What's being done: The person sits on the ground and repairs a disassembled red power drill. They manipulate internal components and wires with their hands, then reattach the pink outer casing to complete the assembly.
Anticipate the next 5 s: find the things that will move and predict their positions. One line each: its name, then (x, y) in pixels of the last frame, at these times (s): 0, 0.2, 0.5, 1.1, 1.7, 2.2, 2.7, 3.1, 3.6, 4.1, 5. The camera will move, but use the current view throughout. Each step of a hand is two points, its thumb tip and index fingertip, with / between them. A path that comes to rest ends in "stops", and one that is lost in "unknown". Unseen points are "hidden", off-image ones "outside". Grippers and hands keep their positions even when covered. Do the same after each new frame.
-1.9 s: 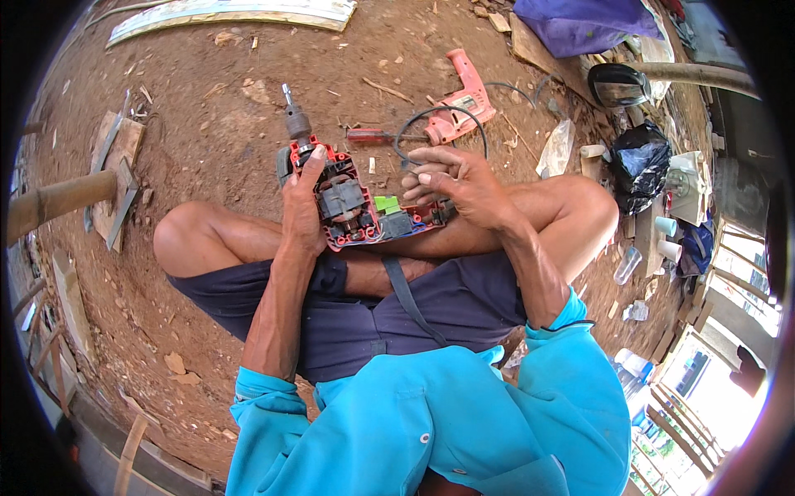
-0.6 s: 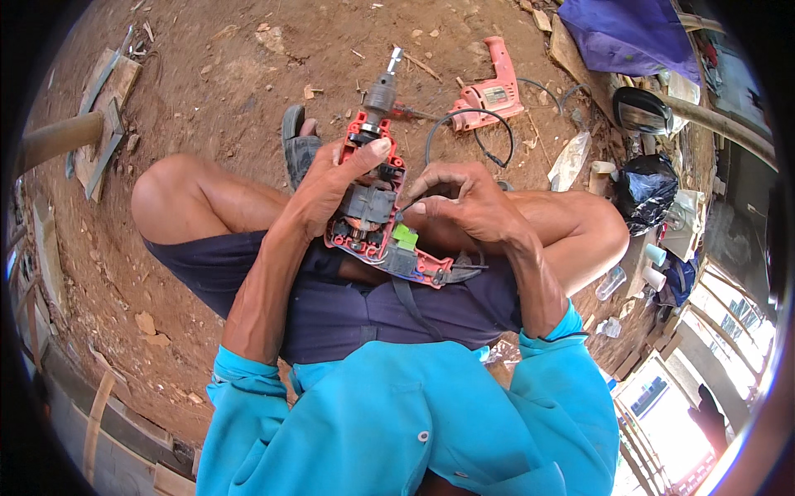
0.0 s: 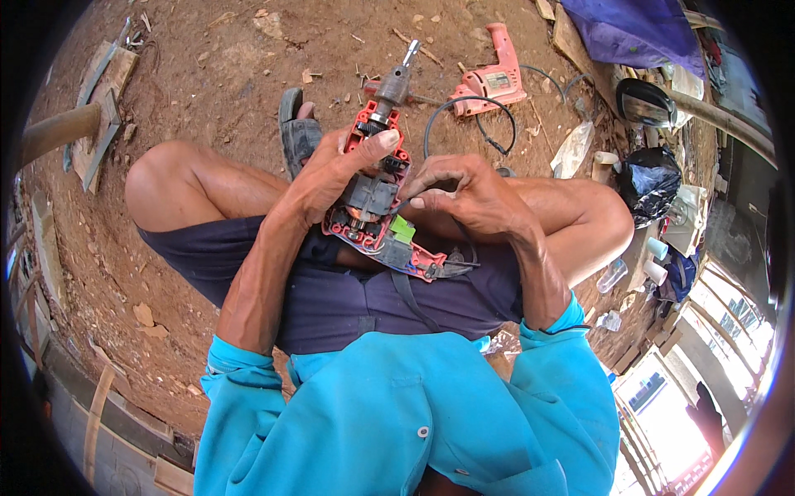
right hand: (420, 207)/(411, 198) (418, 205)/(408, 197) (419, 205)/(410, 196) (416, 208)/(410, 201) (402, 201)/(406, 203) (399, 205)/(401, 203) (404, 209)/(400, 200) (403, 216)/(397, 206) (409, 212)/(400, 204) (410, 213)/(402, 201) (409, 220)/(403, 204)

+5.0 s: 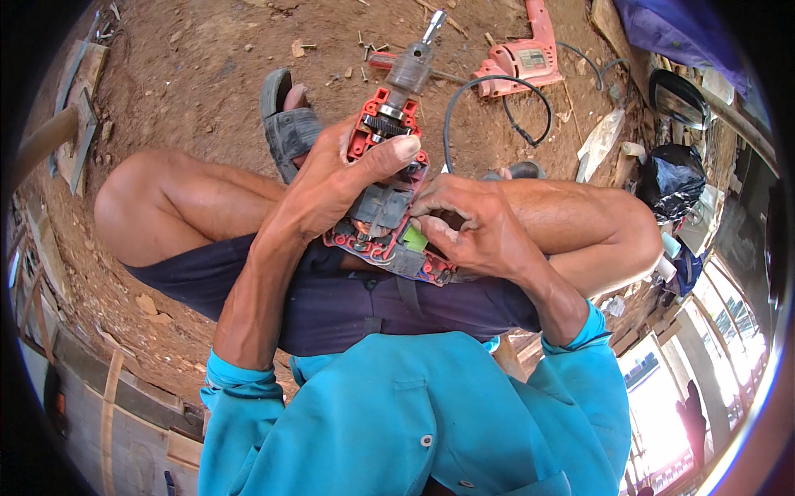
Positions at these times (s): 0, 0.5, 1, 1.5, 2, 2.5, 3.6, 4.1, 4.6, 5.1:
red power drill with open casing: (381, 202) (381, 201) (377, 198) (376, 196) (377, 194) (380, 194) (379, 195) (367, 219) (381, 219) (380, 220)
left hand: (416, 138)/(405, 148) (417, 137)/(404, 146) (407, 127)/(401, 148) (402, 119)/(403, 149) (404, 122)/(405, 146) (414, 130)/(407, 147) (414, 134)/(398, 147) (425, 169)/(413, 172) (437, 188)/(416, 180) (437, 187)/(417, 178)
right hand: (423, 228)/(416, 211) (421, 228)/(416, 210) (419, 222)/(413, 206) (421, 222)/(418, 211) (419, 219)/(415, 207) (418, 219)/(415, 204) (414, 216)/(411, 202) (398, 246)/(396, 239) stops

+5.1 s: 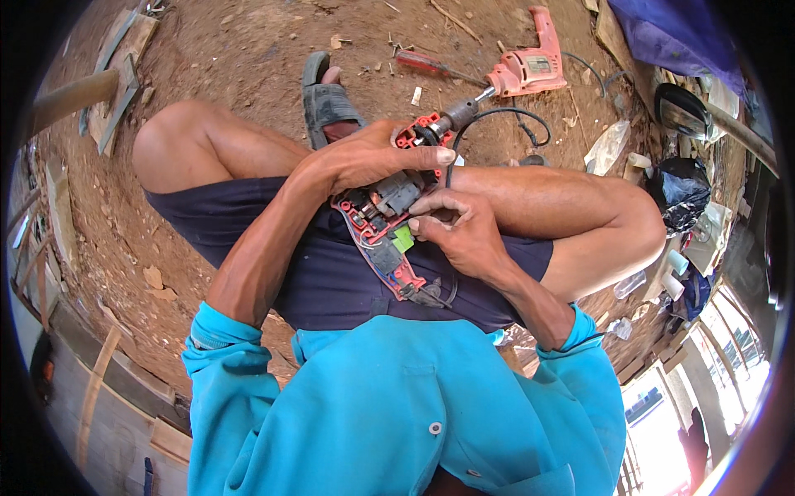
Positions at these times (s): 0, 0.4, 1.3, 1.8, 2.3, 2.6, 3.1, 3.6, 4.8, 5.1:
thin metal pin: (402, 221) hidden hidden hidden (404, 226) (419, 235) (421, 255) (417, 238) (408, 223) (409, 219)
left hand: (450, 160)/(432, 162) (447, 164)/(433, 159) (452, 170)/(435, 160) (451, 168)/(434, 160) (454, 168)/(439, 161) (449, 169)/(445, 159) (439, 170)/(445, 159) (449, 161)/(446, 156) (462, 158)/(446, 158) (466, 156)/(445, 162)
right hand: (412, 223)/(408, 213) (420, 229)/(411, 221) (424, 244)/(410, 229) (419, 235)/(411, 220) (424, 234)/(415, 224) (438, 235)/(431, 229) (448, 257)/(446, 249) (440, 244)/(437, 232) (432, 229)/(423, 217) (433, 225)/(423, 212)

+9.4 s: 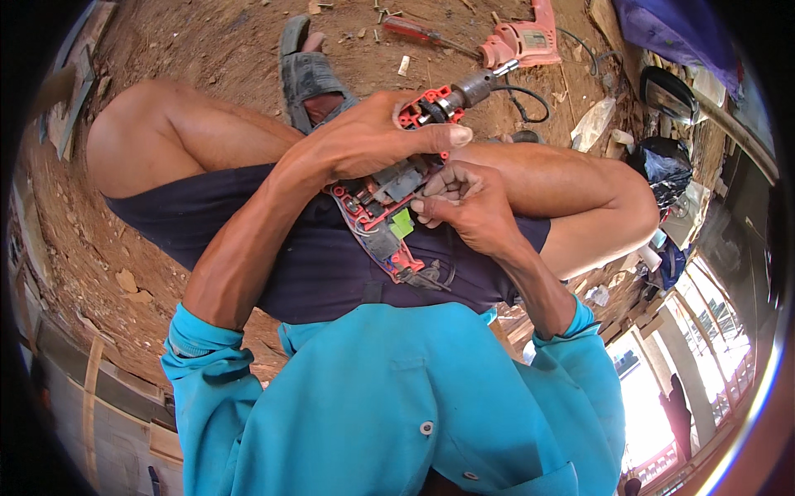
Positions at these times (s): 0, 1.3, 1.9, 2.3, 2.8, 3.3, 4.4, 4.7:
red power drill with open casing: (395, 180) (392, 183) (388, 180) (386, 180) (387, 179) (391, 178) (391, 179) (385, 206)
left hand: (464, 138)/(433, 134) (461, 134)/(425, 137) (455, 128)/(420, 131) (447, 132)/(418, 128) (444, 131)/(412, 127) (453, 133)/(422, 125) (453, 131)/(419, 129) (440, 180)/(399, 131)
right hand: (413, 202)/(421, 197) (406, 209)/(408, 208) (403, 208)/(403, 206) (404, 208)/(402, 207) (399, 207)/(400, 206) (404, 208)/(405, 206) (450, 184)/(438, 176) (460, 241)/(449, 240)

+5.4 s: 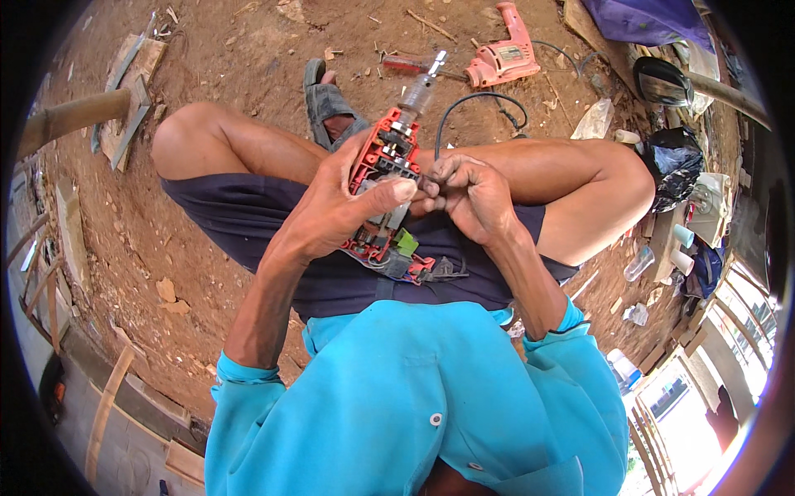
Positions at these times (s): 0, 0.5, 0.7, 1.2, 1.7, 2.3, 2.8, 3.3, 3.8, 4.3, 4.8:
red power drill with open casing: (383, 202) (395, 191) (411, 177) (414, 156) (400, 156) (322, 176) (327, 170) (393, 168) (409, 176) (412, 172) (398, 174)
left hand: (414, 187)/(396, 134) (423, 154)/(416, 138) (397, 129)/(408, 132) (389, 217)/(394, 194) (365, 202)/(386, 187) (309, 227)/(349, 196) (323, 225)/(361, 197) (369, 220)/(384, 198) (389, 234)/(373, 196) (390, 236)/(383, 205) (375, 234)/(379, 207)
right hand: (451, 179)/(443, 174) (433, 125)/(414, 126) (437, 112)/(414, 124) (461, 109)/(450, 114) (418, 114)/(442, 108) (339, 159)/(344, 121) (390, 132)/(392, 111) (441, 152)/(436, 121) (498, 138)/(450, 119) (497, 131)/(452, 119) (470, 138)/(444, 128)

